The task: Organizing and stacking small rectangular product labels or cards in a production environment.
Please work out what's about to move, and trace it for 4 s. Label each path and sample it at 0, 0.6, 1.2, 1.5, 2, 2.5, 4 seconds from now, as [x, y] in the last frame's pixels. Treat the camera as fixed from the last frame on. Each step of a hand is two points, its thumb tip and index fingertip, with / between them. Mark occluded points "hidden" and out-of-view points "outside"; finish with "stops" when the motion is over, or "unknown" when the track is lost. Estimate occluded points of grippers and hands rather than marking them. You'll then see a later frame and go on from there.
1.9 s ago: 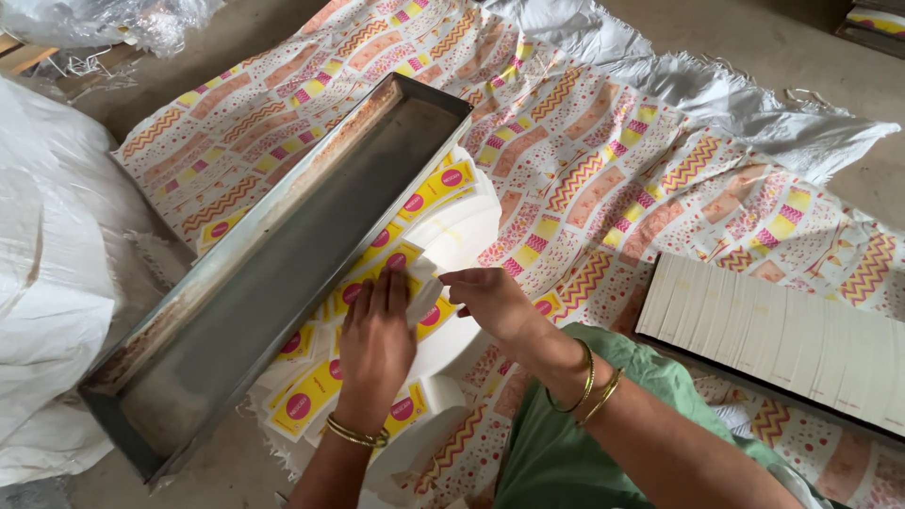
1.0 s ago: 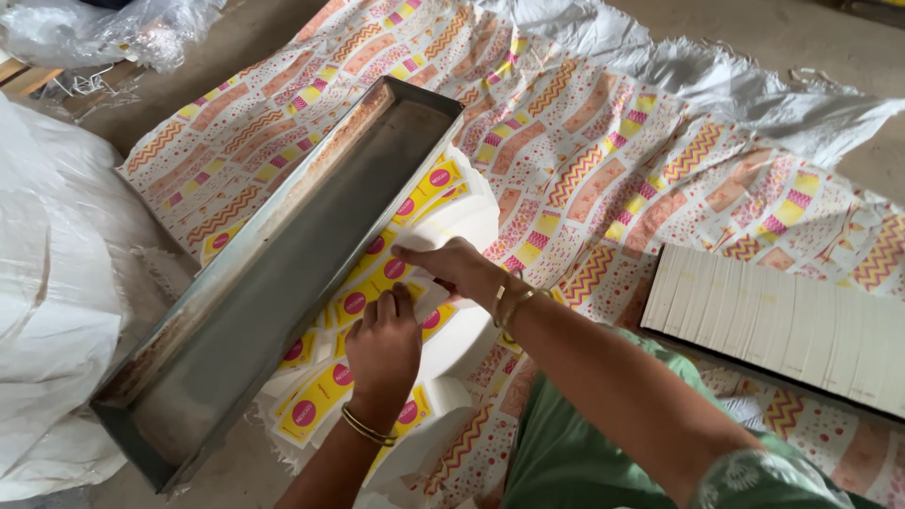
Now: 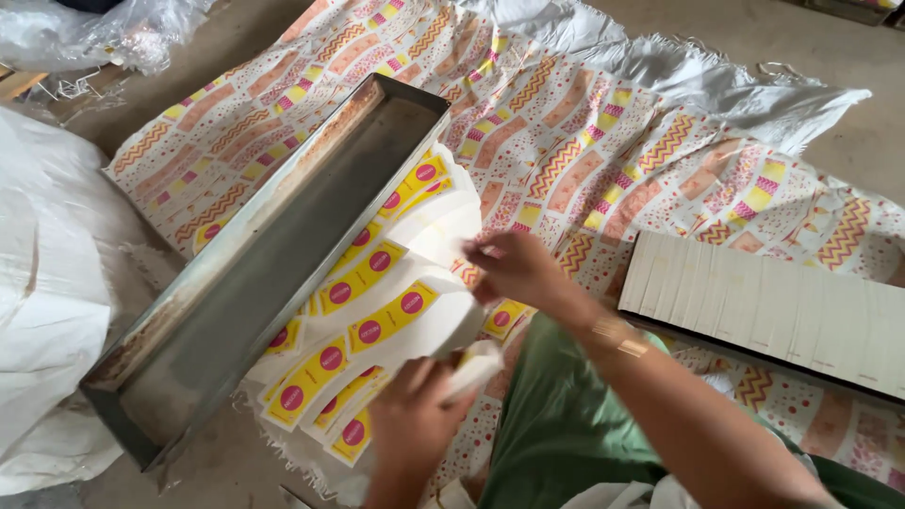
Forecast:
stack of yellow and pink labels: [467, 373] [599, 374] [587, 384] [602, 359] [594, 376] [576, 350] outside
left hand: [476, 385]/[457, 359] [563, 399]/[555, 342] [527, 402]/[542, 341] [565, 411]/[546, 360] [556, 369]/[567, 347] [514, 366]/[515, 322] outside
right hand: [468, 259]/[469, 270] [618, 407]/[610, 369] [627, 391]/[618, 368] [596, 390]/[602, 350] [601, 394]/[626, 337] [590, 372]/[589, 329] outside

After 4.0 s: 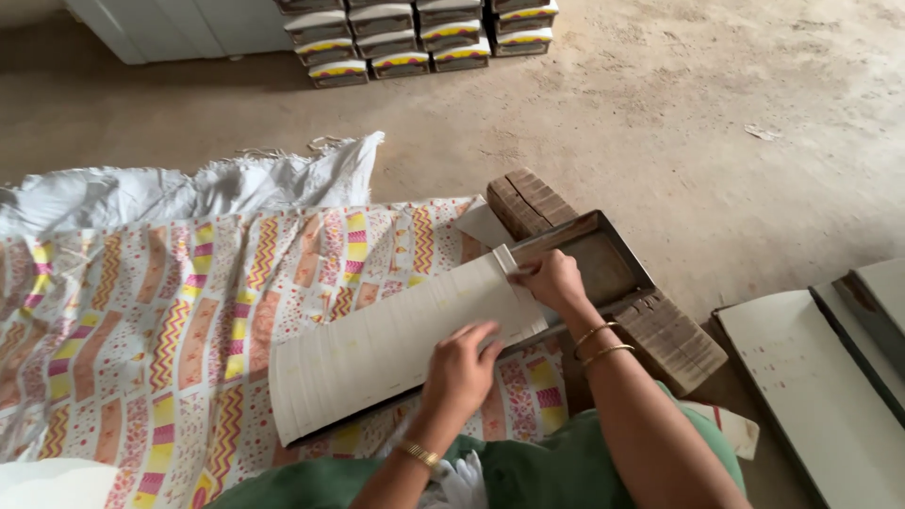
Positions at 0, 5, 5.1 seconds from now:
left hand: [502, 339]/[490, 318] outside outside

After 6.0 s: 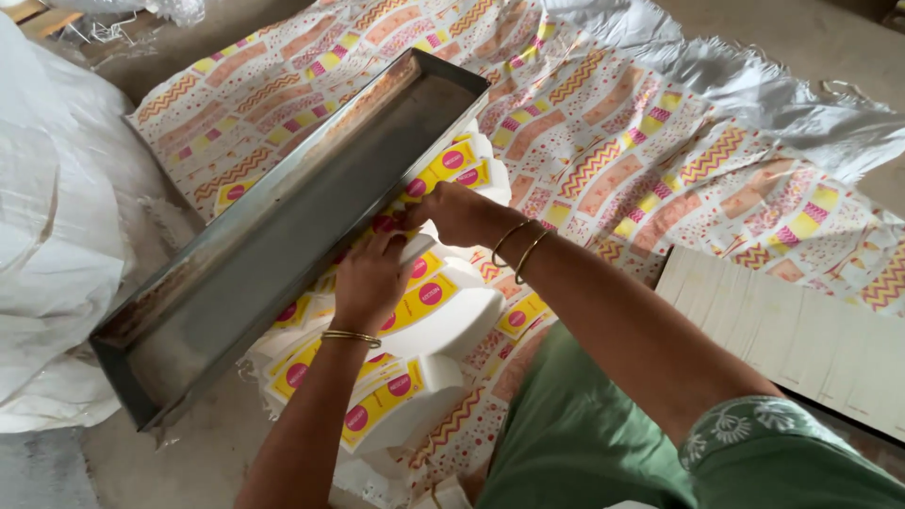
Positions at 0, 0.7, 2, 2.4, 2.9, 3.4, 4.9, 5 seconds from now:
stack of yellow and pink labels: [393, 239] [552, 374] [644, 418] [638, 424] [677, 428] [665, 418] [672, 416] [672, 417]
left hand: [411, 263]/[400, 248] [551, 425]/[574, 416] [562, 424]/[563, 363] [640, 429]/[612, 357] [654, 362]/[635, 351] [653, 349]/[639, 352] [626, 415]/[644, 371] [625, 416]/[638, 368]
right hand: [445, 222]/[404, 228] [545, 290]/[531, 256] [645, 437]/[662, 401] [643, 440]/[656, 408] [808, 439]/[726, 393] [668, 437]/[673, 392] [835, 407]/[735, 367] [799, 403]/[699, 367]

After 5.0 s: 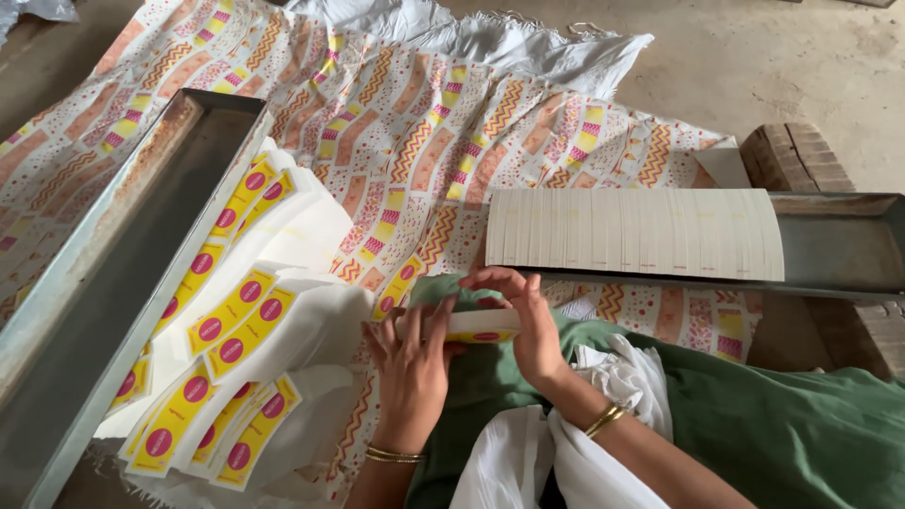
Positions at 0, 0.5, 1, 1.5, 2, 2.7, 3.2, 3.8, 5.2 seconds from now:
stack of yellow and pink labels: [478, 327] [452, 334] [450, 334] [488, 315] [834, 240] [789, 238] [789, 242] [788, 241] hidden
left hand: [452, 344]/[445, 298] [420, 353]/[392, 308] [427, 354]/[385, 318] [449, 315]/[460, 289] [638, 286]/[641, 247] [793, 267]/[796, 222] [806, 284]/[799, 211] [814, 284]/[809, 209] [416, 295]/[407, 277]
right hand: [545, 276]/[485, 279] [476, 344]/[443, 295] [475, 343]/[445, 301] [512, 338]/[499, 305] [837, 244]/[854, 235] [775, 236]/[782, 227] [791, 239]/[782, 223] [787, 242]/[780, 217] [789, 226]/[783, 206]

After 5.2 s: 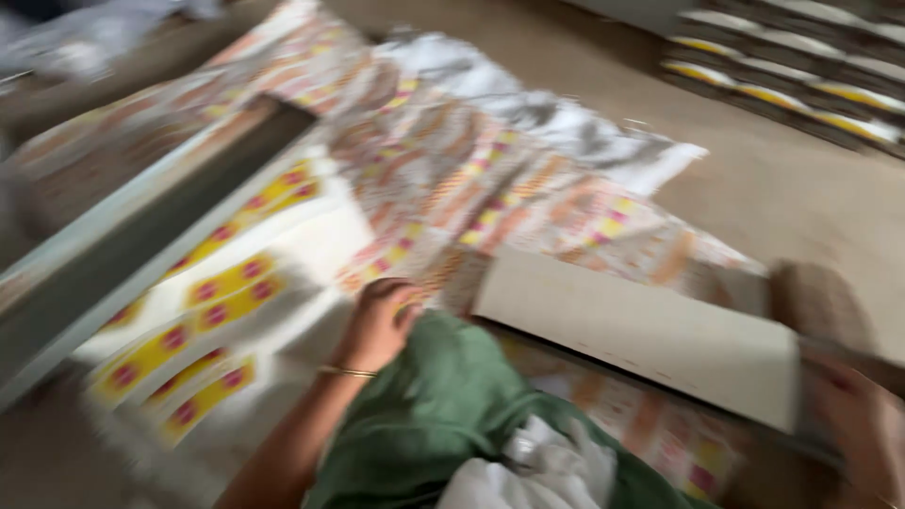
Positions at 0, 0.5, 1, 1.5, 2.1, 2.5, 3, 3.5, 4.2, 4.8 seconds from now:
bunch of yellow and pink labels: [229, 279] [229, 279] [229, 279] [229, 279] [229, 279] [229, 279] [256, 268] [235, 273] [256, 260] [238, 266]
left hand: [416, 310]/[414, 291] [291, 306]/[277, 282] [281, 310]/[268, 252] [270, 316]/[268, 250] [274, 305]/[271, 273] [294, 323]/[312, 264] [300, 301]/[299, 269] [257, 284]/[250, 264] [256, 283]/[248, 274] [265, 280]/[248, 267]

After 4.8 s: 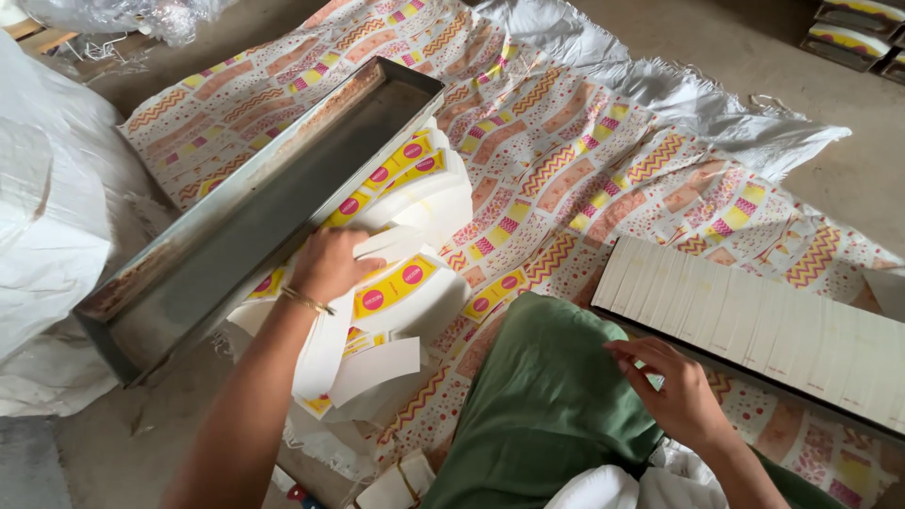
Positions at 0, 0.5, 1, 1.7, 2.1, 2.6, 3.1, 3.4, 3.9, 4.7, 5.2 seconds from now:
bunch of yellow and pink labels: [365, 249] [366, 243] [359, 252] [367, 269] [408, 291] [619, 417] [625, 424] [627, 428] [636, 419] [580, 346] [580, 351]
small bunch of white-backed yellow labels: [324, 346] [324, 326] [323, 307] [325, 315] [324, 351] [590, 393] [687, 449] [678, 447] [679, 435] [599, 355] [600, 356]
left hand: [381, 261]/[363, 249] [383, 265]/[375, 246] [359, 325]/[314, 283] [336, 331]/[320, 320] [338, 370]/[319, 363] [557, 406]/[566, 378] [625, 458]/[653, 431] [643, 481]/[677, 462] [610, 463]/[648, 449] [539, 359]/[531, 321] [598, 353]/[571, 287]
right hand: [624, 364]/[609, 344] [414, 283]/[450, 237] [391, 270]/[380, 247] [398, 272]/[387, 251] [442, 291]/[425, 271] [615, 424]/[621, 412] [668, 421]/[646, 384] [619, 427]/[600, 396] [646, 410]/[620, 386] [587, 374]/[591, 321] [589, 376]/[583, 327]

